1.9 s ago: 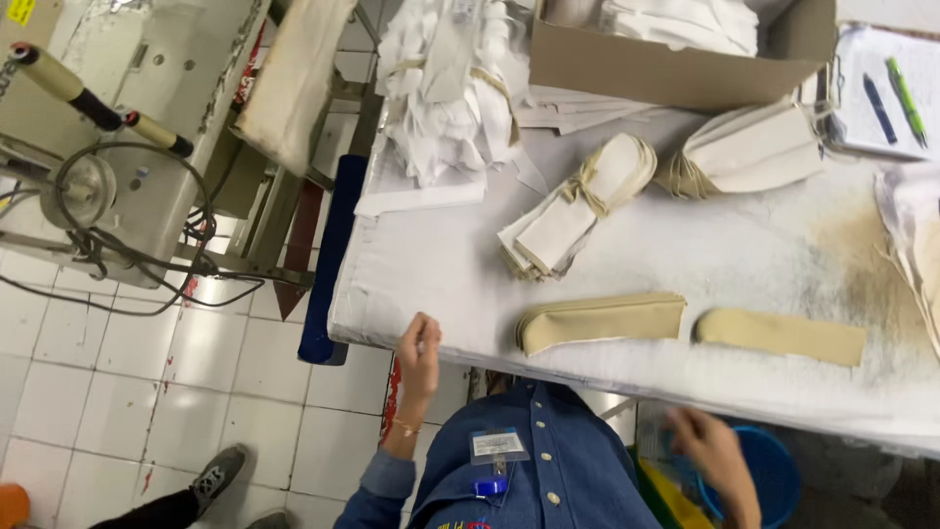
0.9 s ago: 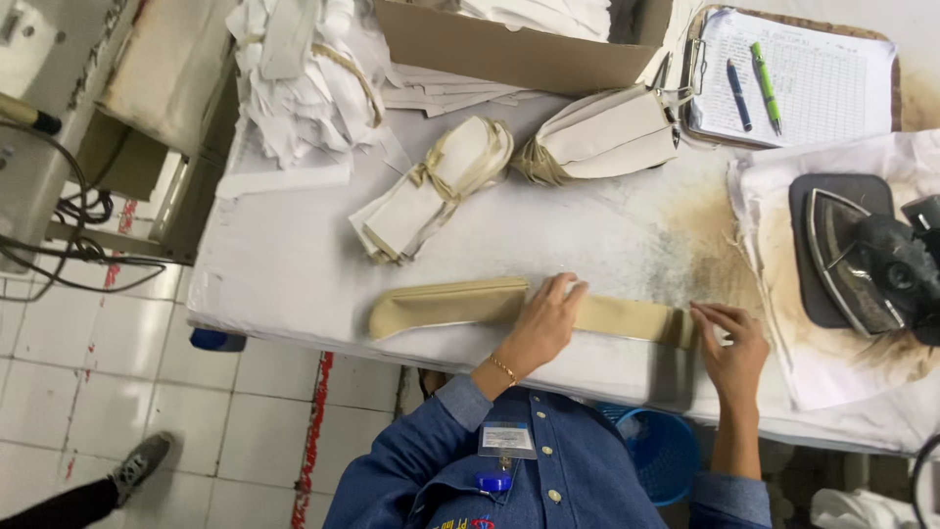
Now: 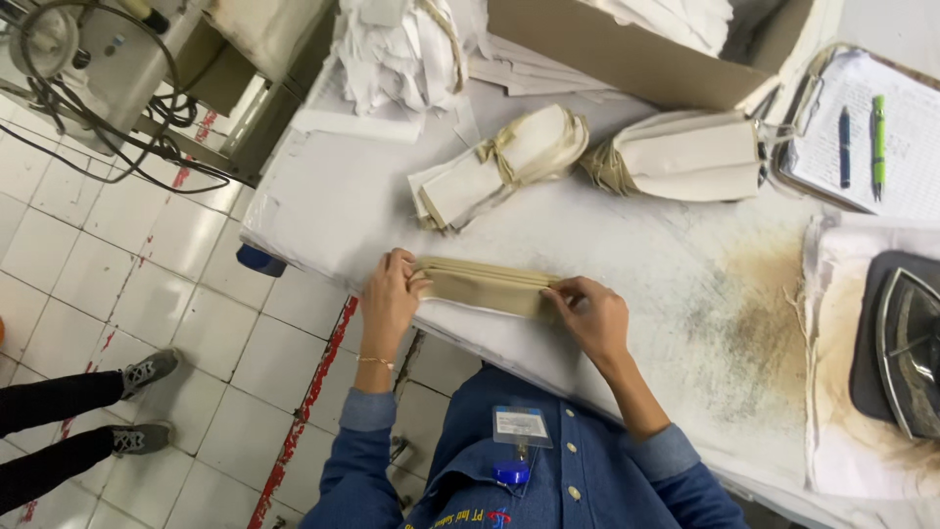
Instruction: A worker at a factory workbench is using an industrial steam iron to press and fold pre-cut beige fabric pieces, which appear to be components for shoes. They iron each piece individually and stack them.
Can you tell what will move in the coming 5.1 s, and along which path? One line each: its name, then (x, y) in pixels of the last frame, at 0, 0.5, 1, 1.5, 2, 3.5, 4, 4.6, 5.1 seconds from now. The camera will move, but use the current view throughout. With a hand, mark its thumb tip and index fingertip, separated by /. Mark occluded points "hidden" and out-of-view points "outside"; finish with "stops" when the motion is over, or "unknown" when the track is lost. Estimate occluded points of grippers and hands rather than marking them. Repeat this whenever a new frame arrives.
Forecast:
black steam iron: (914, 350) (914, 350) (914, 350) (914, 350) (914, 350) outside (813, 395) (666, 331) (685, 364)
stack of folded beige fabric pieces: (485, 276) (486, 285) (422, 251) (430, 264) stops
tied bundle of white and beige fabric pieces: (496, 166) (496, 166) (496, 166) (505, 157) (467, 103) (475, 116) stops
beige fabric piece: hidden hidden hidden hidden (677, 145) (656, 332) (656, 325) (656, 304) (656, 304)
left hand: (431, 287)/(415, 271) (433, 293)/(432, 268) (404, 260)/(368, 207) (510, 193)/(512, 125) (479, 152)/(481, 73) (637, 341)/(661, 326) (635, 367)/(666, 300) (545, 287)/(547, 262) (548, 291)/(553, 274)
right hand: (550, 301)/(557, 297) (544, 310)/(536, 278) (476, 282)/(477, 244) (563, 279)/(568, 270) (682, 194)/(681, 184) outside (822, 405)/(854, 369) (630, 338)/(648, 300) (687, 385)/(673, 336)

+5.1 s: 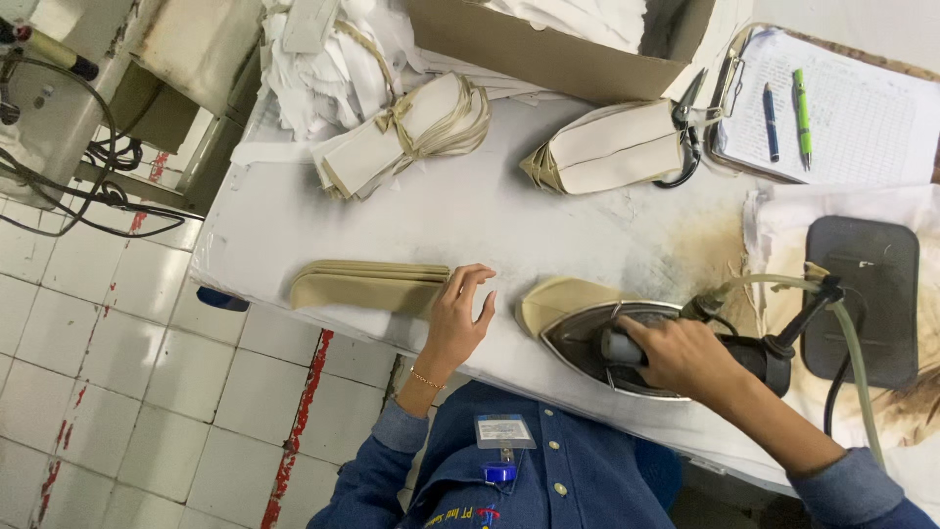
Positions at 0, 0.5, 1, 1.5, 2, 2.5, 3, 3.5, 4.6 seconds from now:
black steam iron: (639, 353) (827, 365) (886, 317) (874, 320) (874, 320) (874, 320) (874, 320) (874, 320) (845, 343)
beige fabric piece: (566, 306) (608, 324) (626, 323) (623, 343) (600, 327) (566, 321) (574, 326) (565, 326) (573, 327)
left hand: (493, 300)/(495, 282) (540, 322)/(524, 298) (549, 307)/(544, 305) (537, 301)/(536, 303) (513, 319)/(507, 294) (501, 313)/(511, 282) (531, 345)/(548, 311) (584, 378)/(605, 338) (596, 382)/(620, 341)
right hand: (641, 374)/(624, 327) (828, 338)/(837, 316) (899, 310)/outside (665, 363)/(654, 360) (678, 353)/(688, 343) (640, 338)/(637, 316) (608, 385)/(602, 343) (624, 373)/(624, 341) (847, 328)/(882, 324)

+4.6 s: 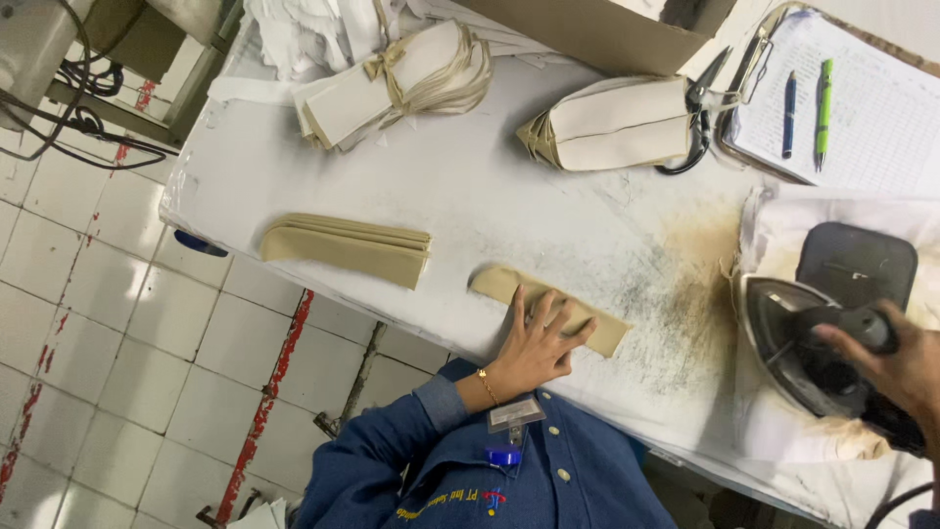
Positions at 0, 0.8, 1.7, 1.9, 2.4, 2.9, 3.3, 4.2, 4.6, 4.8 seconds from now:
black steam iron: (822, 353) (578, 296) (560, 289) (570, 303) (678, 360) (856, 330) (812, 318) stops
beige fabric piece: (551, 309) (488, 277) (488, 277) (501, 283) (535, 296) (552, 306) (542, 308) (355, 265) hidden hidden
left hand: (568, 366)/(596, 328) (477, 302)/(473, 281) (410, 271)/(407, 261) (417, 273)/(416, 261) (471, 294)/(474, 280) (494, 284)/(497, 266) (488, 288)/(491, 284) (287, 249)/(276, 229) (295, 260)/(262, 232) (330, 251)/(305, 231)
right hand: (827, 338)/(863, 337) (542, 293)/(558, 260) (543, 305)/(524, 255) (566, 314)/(547, 263) (680, 346)/(685, 312) (868, 293)/(882, 313) (595, 330)/(605, 300) (418, 273)/(431, 270) (559, 172)/(558, 156) (615, 147)/(612, 131)

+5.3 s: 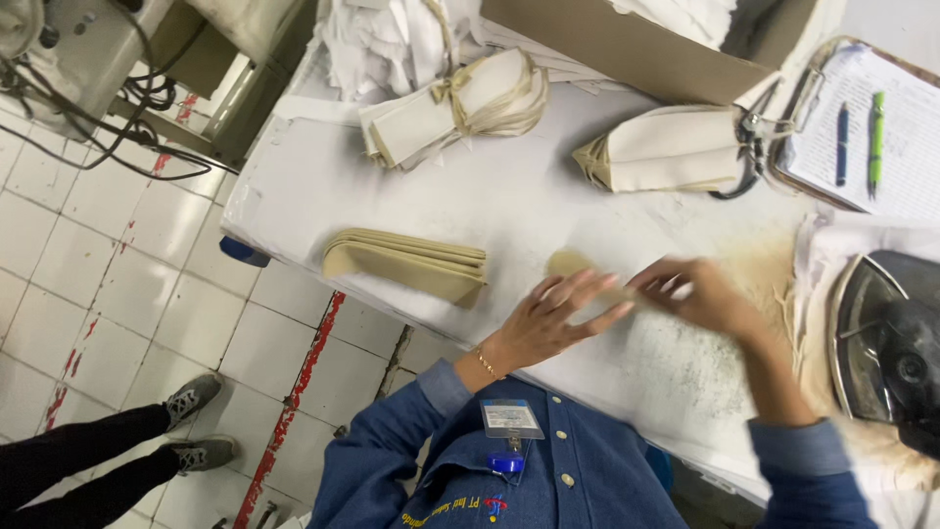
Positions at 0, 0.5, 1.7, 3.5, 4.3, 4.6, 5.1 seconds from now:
black steam iron: (891, 345) (907, 351) (592, 306) hidden (879, 361) stops
stack of folded beige fabric pieces: (405, 262) (405, 262) (406, 264) (375, 235) stops
beige fabric piece: (595, 287) (557, 308) (504, 279) (567, 302) (597, 322) (586, 312) (539, 300)
left hand: (590, 311)/(621, 308) (541, 300)/(563, 279) (465, 292)/(451, 239) (524, 285)/(515, 265) (513, 286)/(516, 271) (522, 298)/(521, 283) (499, 280)/(516, 257)
right hand: (643, 304)/(635, 294) (937, 273)/(890, 293) (571, 308)/(583, 267) unknown

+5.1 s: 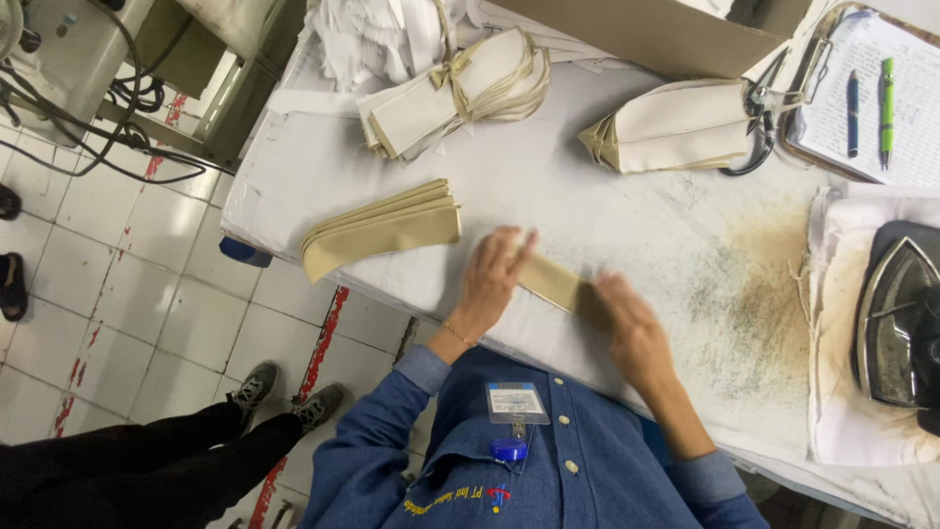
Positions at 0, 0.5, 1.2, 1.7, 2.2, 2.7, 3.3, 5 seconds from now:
black steam iron: (903, 326) (903, 326) (903, 326) (907, 326) (798, 334) (697, 342) (552, 260) (929, 317)
beige fabric piece: (555, 284) (562, 294) (566, 291) (564, 292) (567, 286) (557, 284) (600, 315) (575, 288)
left hand: (512, 266)/(529, 241) (516, 294)/(544, 270) (549, 304)/(570, 284) (556, 321)/(598, 310) (559, 325)/(602, 310) (537, 318)/(574, 305) (428, 270)/(429, 247) (516, 262)/(516, 245)
right hand: (619, 321)/(601, 289) (585, 350)/(591, 306) (607, 352)/(610, 311) (906, 266)/(900, 276) unknown

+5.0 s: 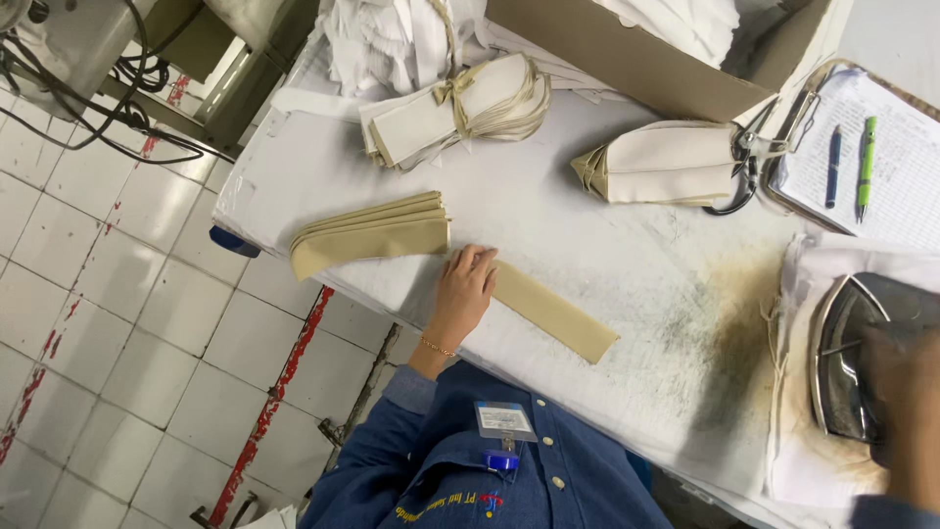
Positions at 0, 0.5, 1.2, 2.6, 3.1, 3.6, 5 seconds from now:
black steam iron: (874, 367) (843, 374) (843, 374) (843, 374) (879, 379) (788, 384) (784, 399)
beige fabric piece: (548, 310) (489, 295) (365, 253) hidden hidden hidden hidden
beige fabric piece: hidden hidden (649, 175) (591, 325) (542, 321) (552, 303) (551, 304)
left hand: (494, 279)/(497, 262) (427, 280)/(430, 273) (306, 263)/(277, 248) (572, 315)/(602, 314) (552, 354)/(569, 308) (562, 339)/(581, 285) (498, 290)/(500, 271)
right hand: (855, 331)/(891, 301) (552, 303)/(556, 301) (456, 238)/(471, 234) (604, 318)/(589, 301) (911, 318)/(895, 356) (784, 369)/(834, 347) (793, 360)/(809, 342)

